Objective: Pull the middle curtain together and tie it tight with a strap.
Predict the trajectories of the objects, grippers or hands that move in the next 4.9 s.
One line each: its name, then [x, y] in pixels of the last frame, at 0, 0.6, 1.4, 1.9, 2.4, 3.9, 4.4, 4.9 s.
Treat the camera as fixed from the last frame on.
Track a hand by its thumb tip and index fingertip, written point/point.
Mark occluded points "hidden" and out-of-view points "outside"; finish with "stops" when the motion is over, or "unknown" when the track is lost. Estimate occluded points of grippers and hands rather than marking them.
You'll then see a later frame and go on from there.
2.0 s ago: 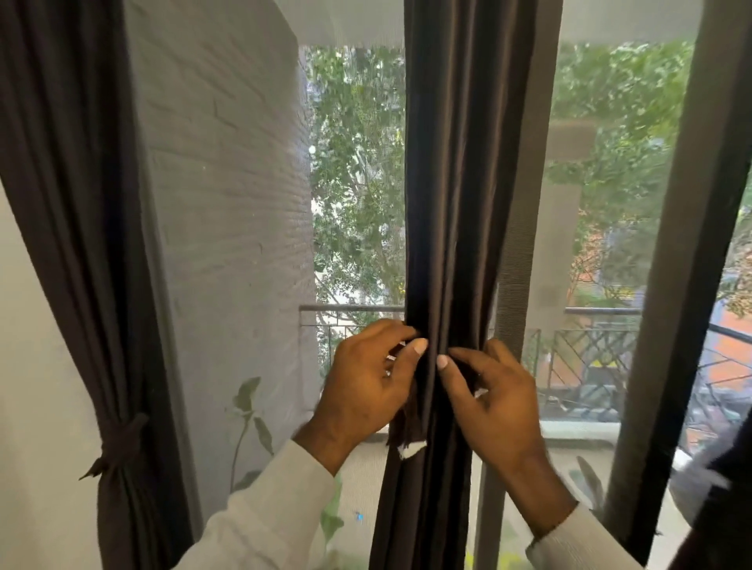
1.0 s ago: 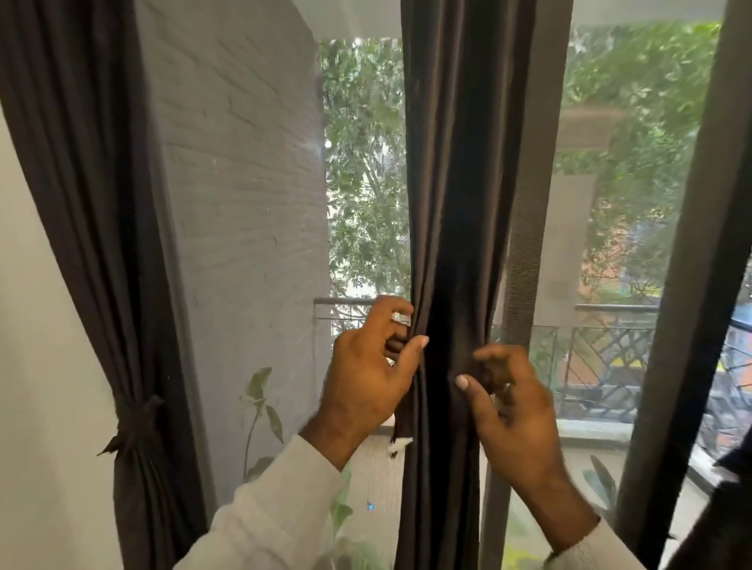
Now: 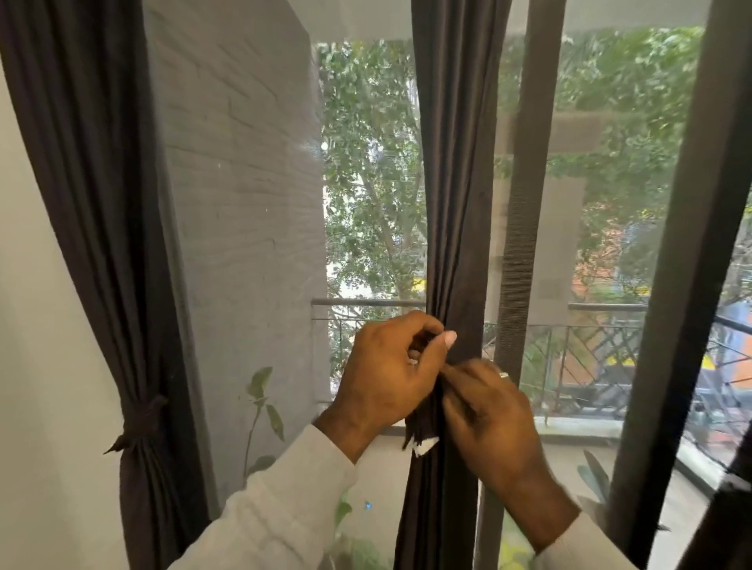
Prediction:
dark brown curtain: [456, 276] [448, 276] [442, 287] [441, 280] [425, 279] [418, 273] [410, 280] [396, 276]
brown fabric strap with white tips: [421, 423] [397, 418] [403, 418] [388, 411] [387, 406] [365, 416] [354, 399] [350, 395]
left hand: [448, 335]/[442, 330] [421, 328]/[407, 331] [435, 325]/[423, 331] [419, 315]/[406, 326] [425, 324]/[414, 322] [405, 319]/[390, 337] [404, 330]/[397, 319] [400, 334]/[394, 313]
right hand: [446, 391]/[434, 365] [484, 352]/[478, 350] [482, 350]/[476, 330] [470, 337]/[472, 333] [445, 378]/[423, 352] [430, 375]/[426, 363] [431, 354]/[435, 339] [422, 402]/[396, 375]

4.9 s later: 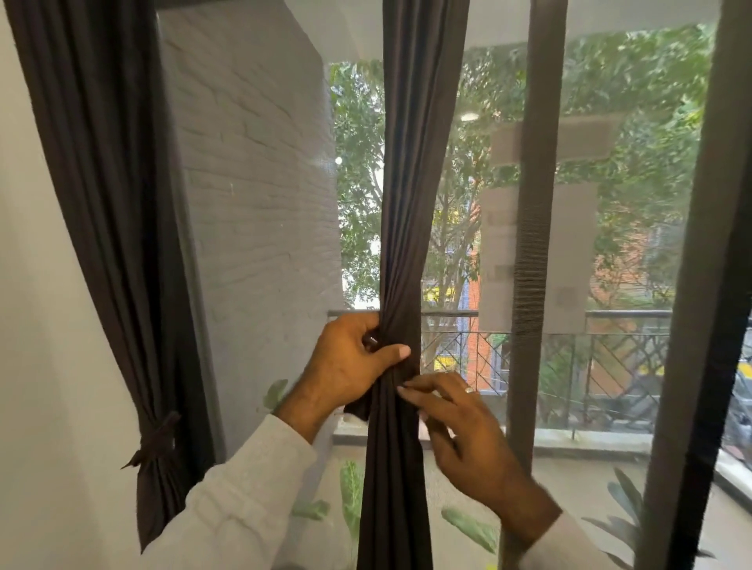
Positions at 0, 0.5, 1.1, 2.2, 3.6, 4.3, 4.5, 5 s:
dark brown curtain: [403, 288] [402, 290] [395, 291] [446, 295] [427, 286] [452, 291] [450, 295] [456, 290]
brown fabric strap with white tips: [358, 407] [351, 406] [435, 375] [433, 398] [456, 374] [474, 376] [468, 378] [451, 383]
left hand: [407, 345]/[401, 325] [394, 347]/[394, 334] [385, 351]/[387, 331] [408, 393]/[424, 383] [456, 359]/[458, 350] [455, 374]/[469, 337] [452, 375]/[456, 361] [444, 404]/[444, 389]
right hand: [431, 414]/[405, 387] [424, 388]/[413, 378] [447, 377]/[440, 374] [443, 391]/[438, 380] [466, 380]/[470, 365] [474, 374]/[485, 388] [477, 380]/[476, 383] [467, 354]/[462, 384]

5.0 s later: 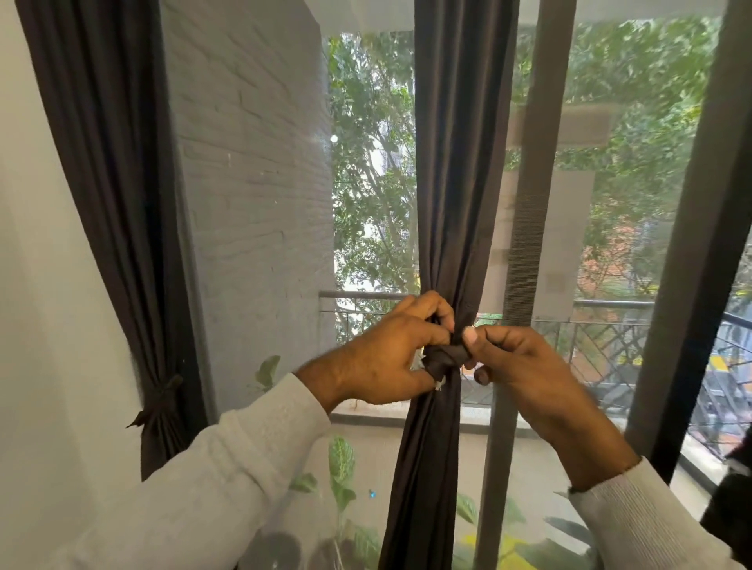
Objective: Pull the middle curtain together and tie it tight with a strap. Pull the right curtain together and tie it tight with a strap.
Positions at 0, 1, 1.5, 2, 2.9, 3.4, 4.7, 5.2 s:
dark brown curtain: [452, 270] outside stops
brown fabric strap with white tips: [447, 356] [461, 361] [457, 365] [449, 360] [416, 362] [450, 326] hidden hidden
dark brown curtain: [733, 499] [733, 499] [733, 499] [733, 499] [733, 499] [733, 499] outside outside
left hand: [439, 376]/[440, 362] [434, 364]/[442, 358] [433, 377]/[436, 378] [416, 389]/[425, 385] [390, 411]/[393, 408] [480, 388]/[465, 383] outside outside
right hand: [463, 329]/[456, 358] [477, 370]/[479, 366] [477, 366]/[472, 358] [479, 326]/[476, 325] [528, 261]/[525, 263] [525, 344]/[523, 347] outside outside

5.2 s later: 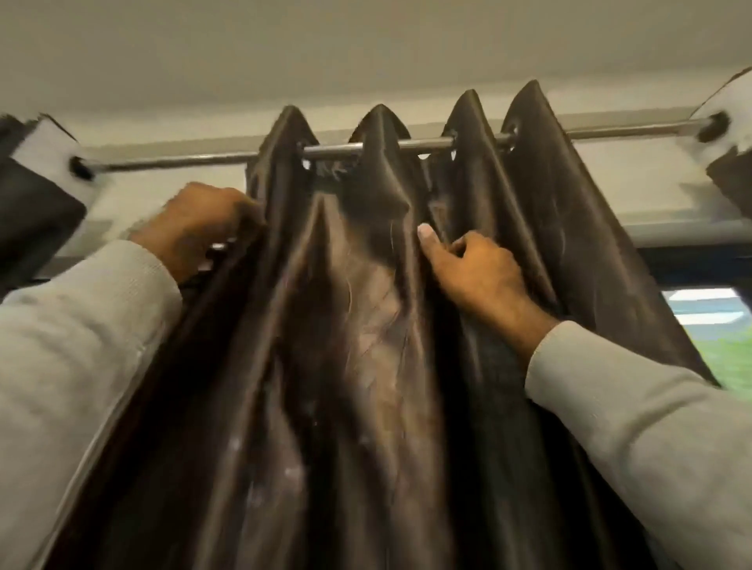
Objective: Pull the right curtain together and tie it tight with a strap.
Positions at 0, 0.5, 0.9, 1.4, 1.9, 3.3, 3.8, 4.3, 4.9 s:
dark brown curtain: [382, 329] [369, 324] [361, 325] [359, 330] [376, 328] hidden [347, 364] [290, 381] outside
left hand: [268, 224]/[256, 227] [274, 219]/[279, 214] [273, 226]/[280, 226] [304, 206]/[320, 205] [301, 175]/[300, 180] unknown
right hand: [421, 223]/[444, 257] [379, 224]/[384, 224] [386, 187]/[376, 182] [361, 242]/[338, 229] [415, 208]/[427, 192] unknown

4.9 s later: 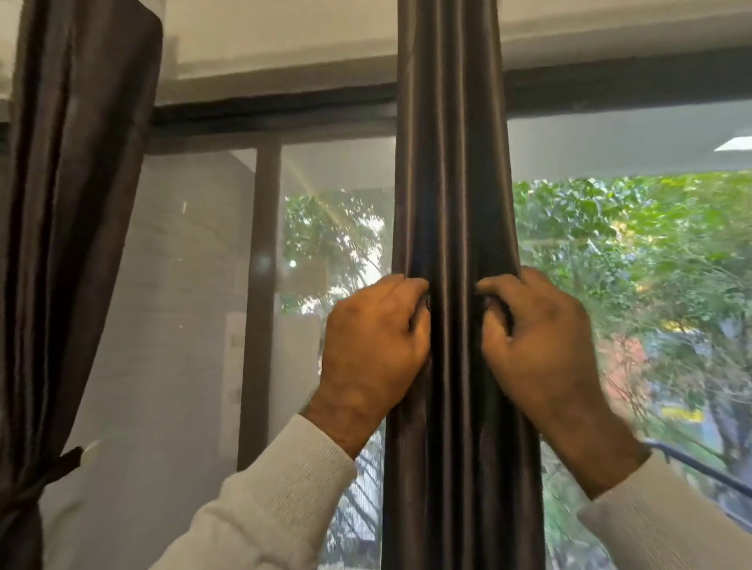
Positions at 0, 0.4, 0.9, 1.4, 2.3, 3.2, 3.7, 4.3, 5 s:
dark brown curtain: [456, 288] [443, 371] [459, 443] [463, 489] [452, 481] [453, 495] [452, 488] hidden hidden
left hand: [420, 299]/[425, 281] [404, 434]/[405, 411] [380, 551]/[388, 531] outside outside outside outside unknown
right hand: [498, 309]/[482, 287] [442, 453]/[468, 433] outside outside outside outside outside unknown

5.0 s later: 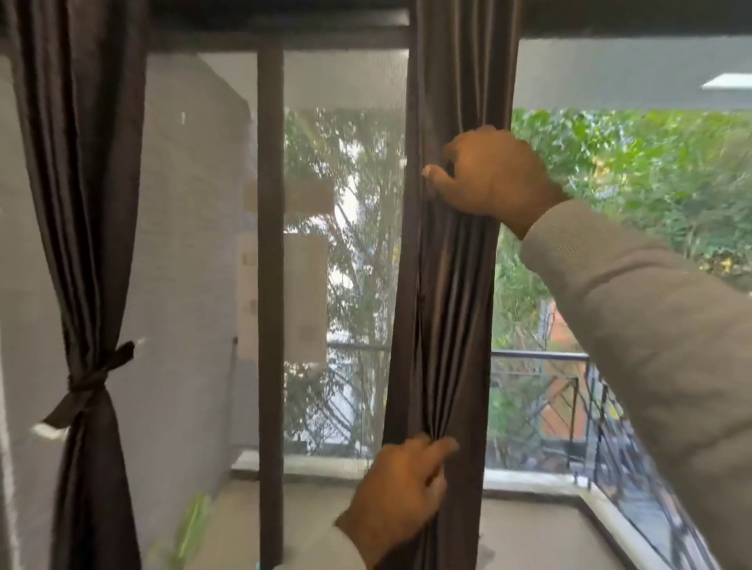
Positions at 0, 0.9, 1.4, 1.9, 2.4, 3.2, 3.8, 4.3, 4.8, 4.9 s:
dark brown curtain: hidden [442, 374] [444, 380] [443, 367] [441, 362] [438, 371] [434, 383] [440, 392] [440, 400] [440, 401]

